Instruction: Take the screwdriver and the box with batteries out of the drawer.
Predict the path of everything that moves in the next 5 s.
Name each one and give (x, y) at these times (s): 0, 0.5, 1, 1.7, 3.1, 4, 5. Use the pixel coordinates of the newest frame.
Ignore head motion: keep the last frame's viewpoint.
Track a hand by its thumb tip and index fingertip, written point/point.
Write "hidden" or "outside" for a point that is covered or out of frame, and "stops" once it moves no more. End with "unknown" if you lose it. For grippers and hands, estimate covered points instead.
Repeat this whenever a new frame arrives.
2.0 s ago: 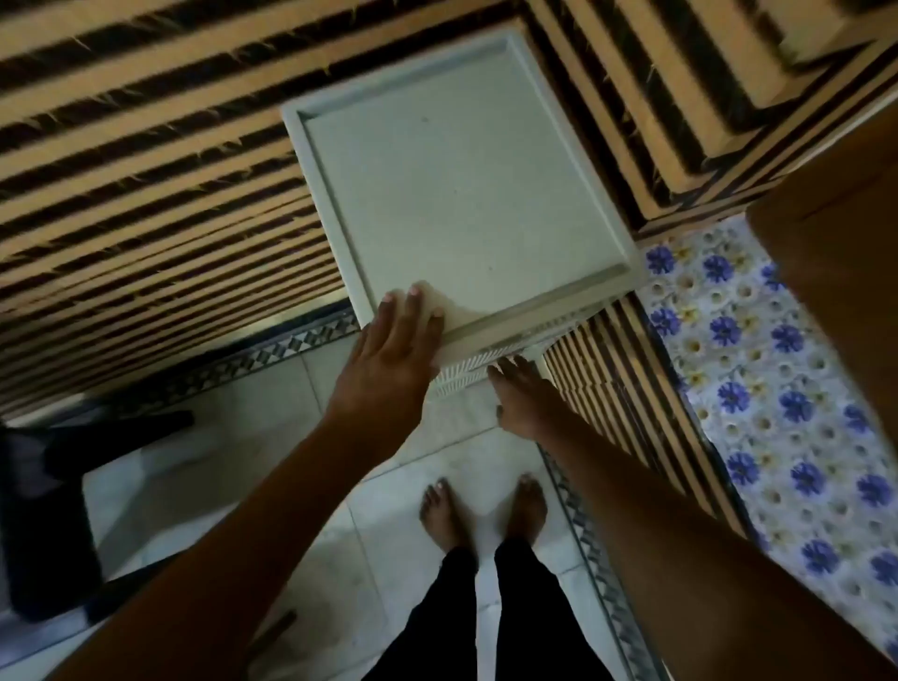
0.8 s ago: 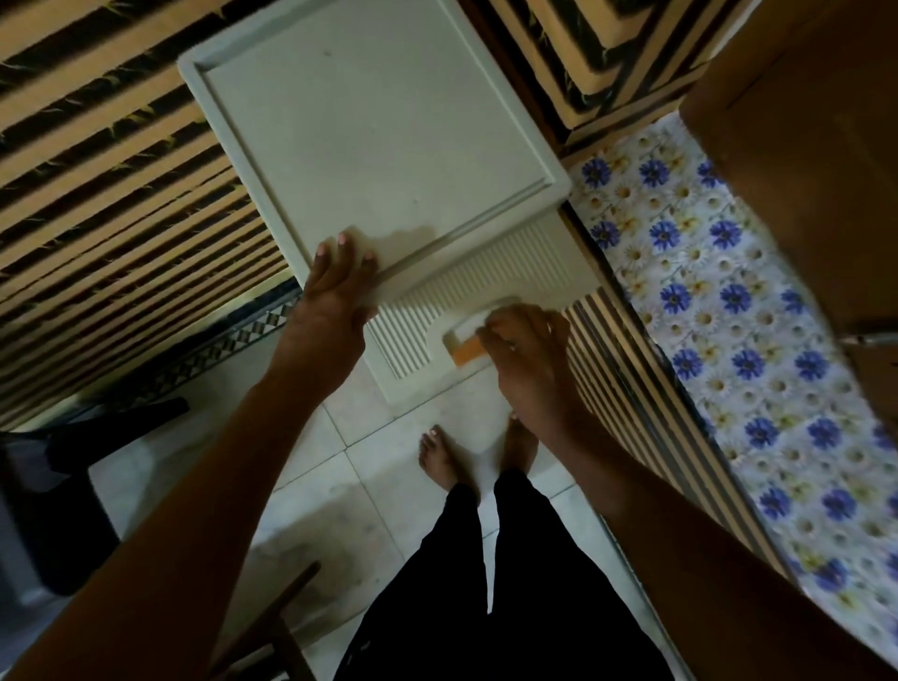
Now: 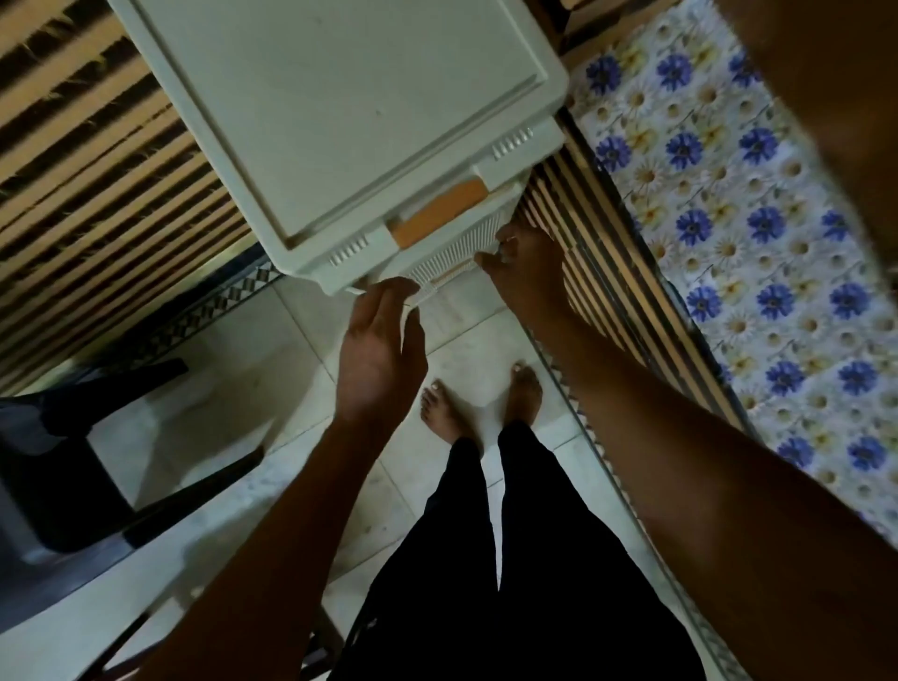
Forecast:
grey drawer flap with orange handle: (436, 211) (436, 211) (436, 211) (436, 211) (426, 222) (464, 249) (465, 209)
yellow screwdriver: hidden (345, 292) (379, 293) (458, 293) (311, 125) stops
cream-rimmed plastic box with batteries: hidden hidden hidden (548, 235) (400, 21) stops
left hand: (409, 314)/(410, 285) (412, 287)/(392, 287) unknown
right hand: (477, 257)/(497, 240) (486, 181)/(501, 183) (486, 197)/(504, 182) (582, 270)/(600, 291) (451, 247)/(428, 205) (491, 338)/(479, 303) (395, 267)/(446, 231)

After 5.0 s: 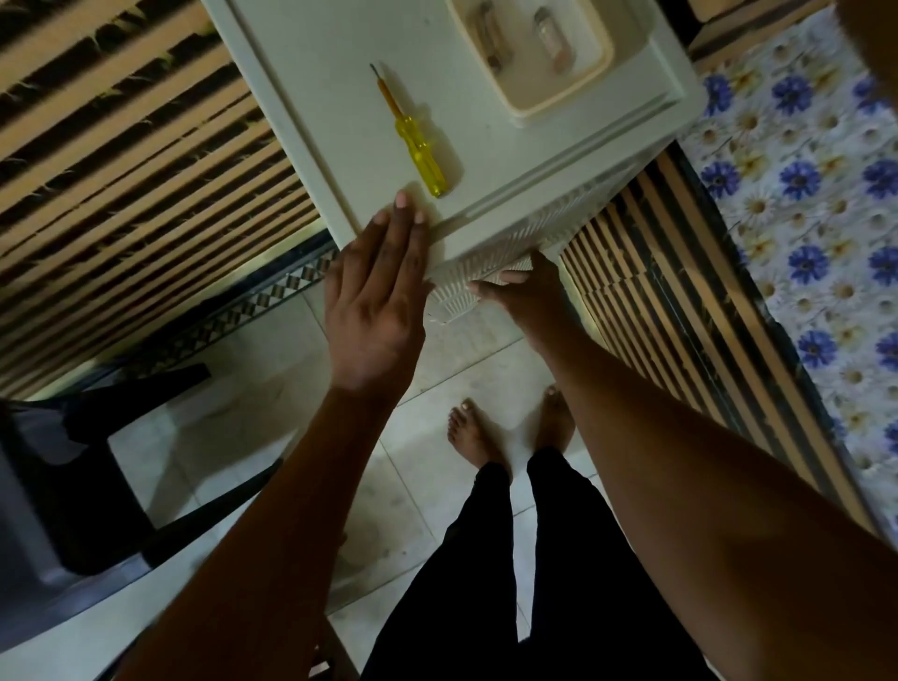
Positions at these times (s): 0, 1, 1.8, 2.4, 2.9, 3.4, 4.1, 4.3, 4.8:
grey drawer flap with orange handle: (530, 229) (507, 257) stops
yellow screwdriver: (414, 136) (401, 117) (384, 248) outside outside outside outside outside outside
cream-rimmed plastic box with batteries: (530, 31) (526, 29) (475, 123) outside outside outside outside outside outside
left hand: (419, 266)/(399, 213) (433, 121)/(380, 139) (401, 252)/(414, 262) outside outside outside outside outside outside
right hand: (465, 290)/(516, 252) (562, 61)/(623, 36) (525, 153)/(588, 140) outside outside outside outside outside outside

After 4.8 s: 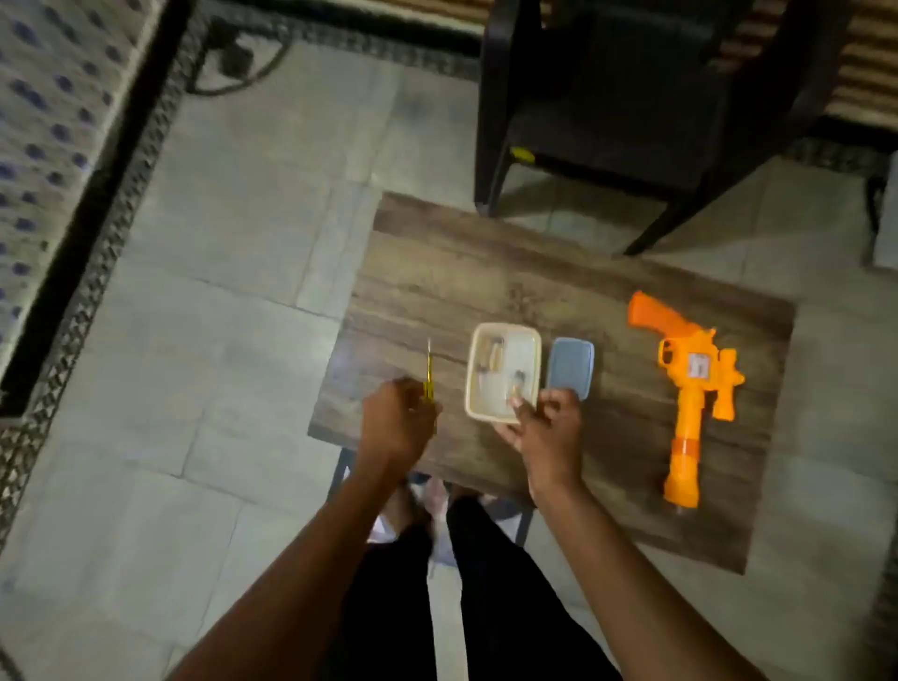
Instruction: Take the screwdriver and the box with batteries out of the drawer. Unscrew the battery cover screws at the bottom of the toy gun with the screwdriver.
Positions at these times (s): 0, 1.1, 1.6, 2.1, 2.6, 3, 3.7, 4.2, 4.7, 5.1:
yellow screwdriver: (429, 383) (411, 347) stops
cream-rimmed plastic box with batteries: (504, 372) (487, 361) stops
left hand: (435, 405)/(430, 408) (404, 360)/(393, 350) (557, 436)/(551, 432) outside unknown
right hand: (515, 403)/(536, 406) (488, 405)/(510, 406) (636, 543)/(663, 551) unknown

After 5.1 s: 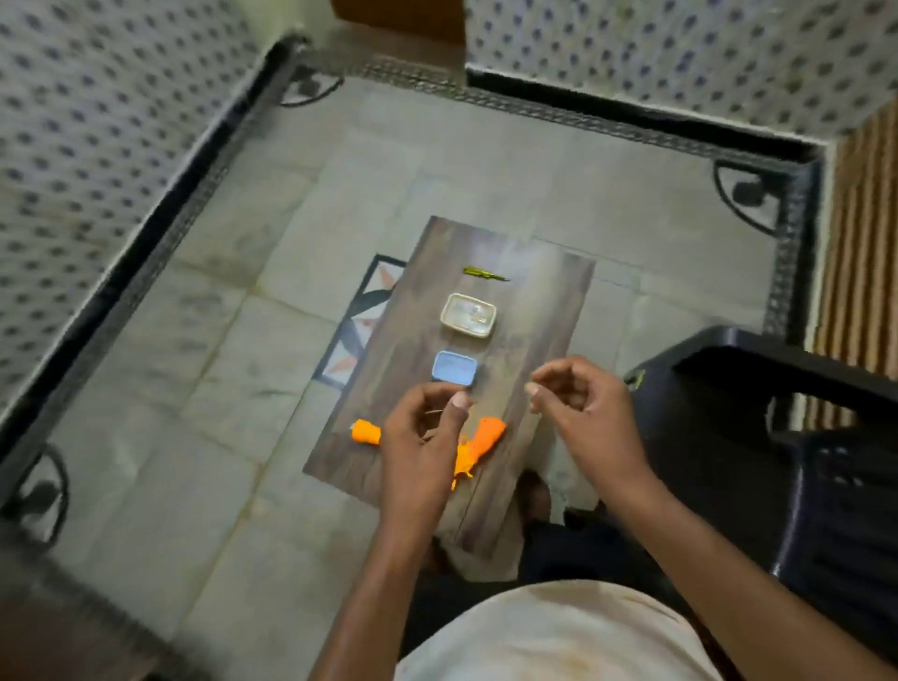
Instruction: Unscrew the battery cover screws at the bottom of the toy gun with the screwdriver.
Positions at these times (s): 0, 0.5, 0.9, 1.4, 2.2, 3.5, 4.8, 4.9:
yellow screwdriver: (483, 274) (483, 274) (483, 274) (483, 274) (483, 274) (474, 274) (473, 411) (471, 413)
orange toy gun: (460, 454) (460, 454) (460, 454) (460, 454) (460, 454) (460, 454) (444, 455) (440, 455)
left hand: (462, 394)/(465, 395) (401, 444)/(402, 438) (406, 389)/(408, 383) (419, 324)/(417, 324) (428, 372)/(425, 370) (528, 365)/(503, 362) (460, 439)/(451, 487) (457, 440)/(450, 486)
right hand: (531, 391)/(535, 385) (463, 395)/(460, 386) (463, 328)/(460, 324) (435, 286)/(435, 283) (440, 346)/(440, 345) (484, 281)/(472, 274) (474, 411)/(471, 412) (472, 414)/(470, 416)

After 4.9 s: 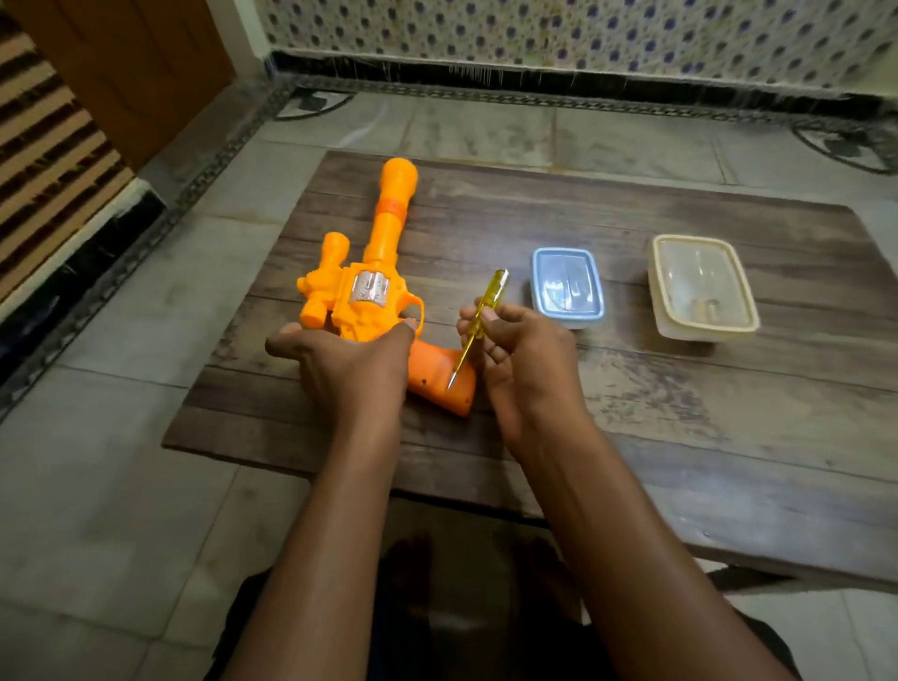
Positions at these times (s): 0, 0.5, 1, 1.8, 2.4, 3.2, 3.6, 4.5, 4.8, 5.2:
yellow screwdriver: (478, 323) (493, 304) (501, 278) (473, 295) (463, 304) (481, 299) (465, 304) (469, 303) (474, 308) (461, 310)
orange toy gun: (373, 282) (383, 260) stops
left hand: (413, 309)/(314, 321) (428, 299)/(383, 294) (439, 306)/(419, 289) (440, 304)/(407, 293) (436, 314)/(413, 296) (438, 306)/(414, 293) (434, 309)/(406, 294) stops
right hand: (477, 323)/(471, 307) (494, 300)/(498, 273) (506, 284)/(528, 210) (484, 288)/(479, 242) (478, 294)/(461, 252) (490, 279)/(491, 248) (476, 292)/(456, 265) (479, 286)/(466, 260) (484, 280)/(481, 251) (468, 287)/(454, 265)

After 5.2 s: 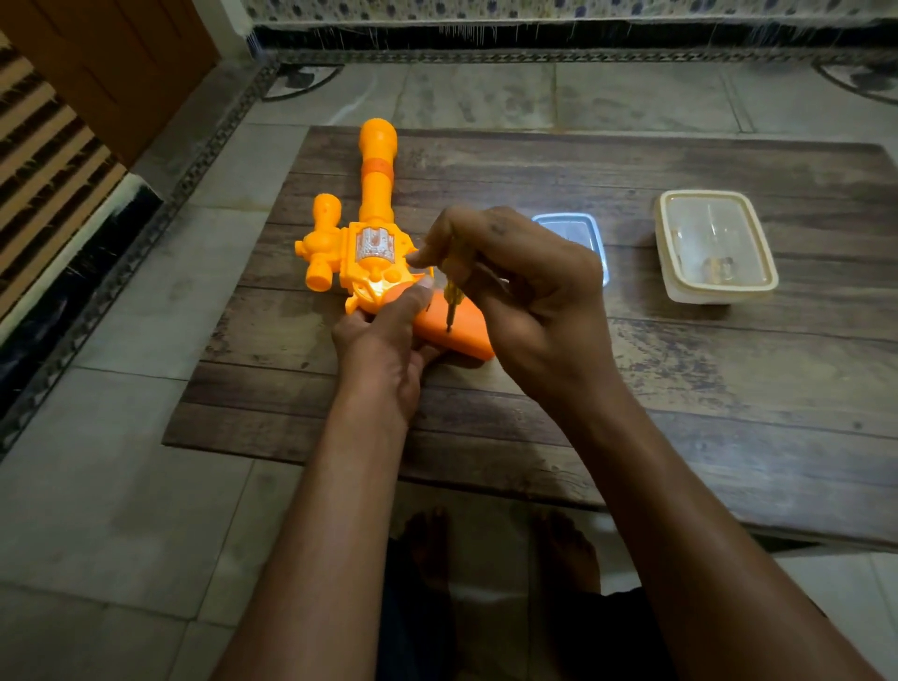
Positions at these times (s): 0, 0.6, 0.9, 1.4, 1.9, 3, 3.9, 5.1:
right hand: (457, 262)/(440, 239) (446, 269)/(444, 235) (465, 270)/(438, 244) (463, 261)/(442, 236) (465, 262)/(436, 235) (487, 266)/(458, 207) (476, 263)/(452, 223) (481, 260)/(464, 213)

